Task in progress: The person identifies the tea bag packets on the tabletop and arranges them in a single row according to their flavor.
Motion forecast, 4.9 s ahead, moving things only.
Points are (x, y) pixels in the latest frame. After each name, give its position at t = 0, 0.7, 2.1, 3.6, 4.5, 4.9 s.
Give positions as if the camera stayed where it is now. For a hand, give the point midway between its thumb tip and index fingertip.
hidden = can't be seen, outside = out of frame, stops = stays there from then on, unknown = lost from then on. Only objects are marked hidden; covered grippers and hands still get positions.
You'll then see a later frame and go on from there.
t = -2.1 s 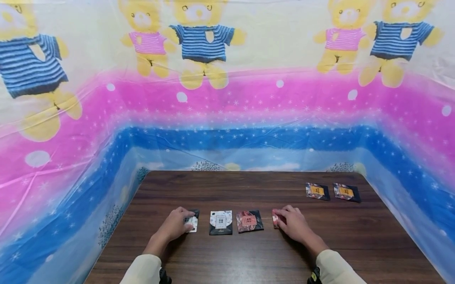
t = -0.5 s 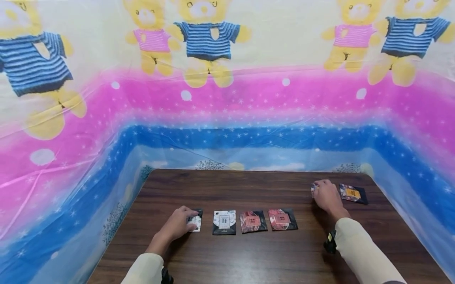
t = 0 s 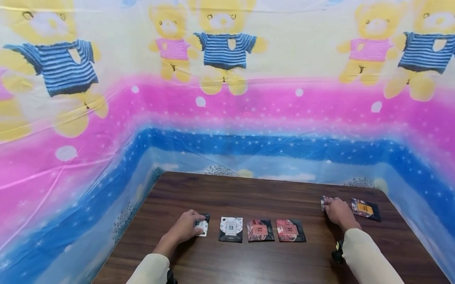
orange and black tea bag packet: (333, 205) (333, 206) (332, 215) (328, 220) (323, 226) (322, 228)
right hand: (317, 199) (320, 202) (317, 211) (313, 217) (309, 221) (307, 224)

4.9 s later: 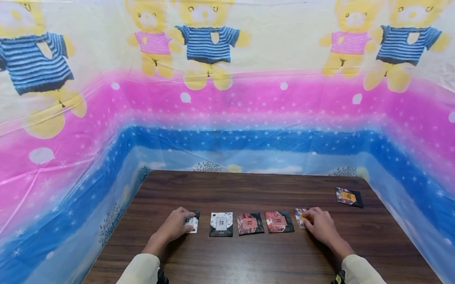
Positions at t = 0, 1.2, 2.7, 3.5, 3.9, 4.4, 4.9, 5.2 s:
orange and black tea bag packet: (349, 197) (349, 197) (347, 200) (347, 204) (346, 205) (345, 207) (343, 210) (342, 212)
right hand: (295, 215) (298, 213) (331, 197) (330, 198) (330, 200) (327, 202) (325, 205) (323, 206)

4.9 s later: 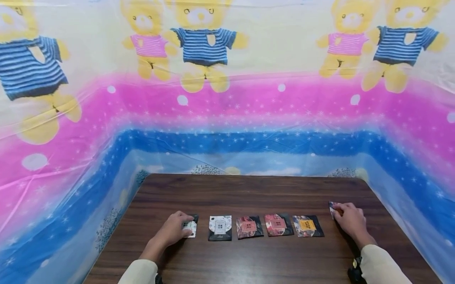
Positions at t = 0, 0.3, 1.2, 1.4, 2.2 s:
orange and black tea bag packet: (343, 211) (342, 214) (336, 219) (336, 220) (334, 224)
right hand: (325, 206) (323, 208) (317, 213) (316, 214) (315, 219)

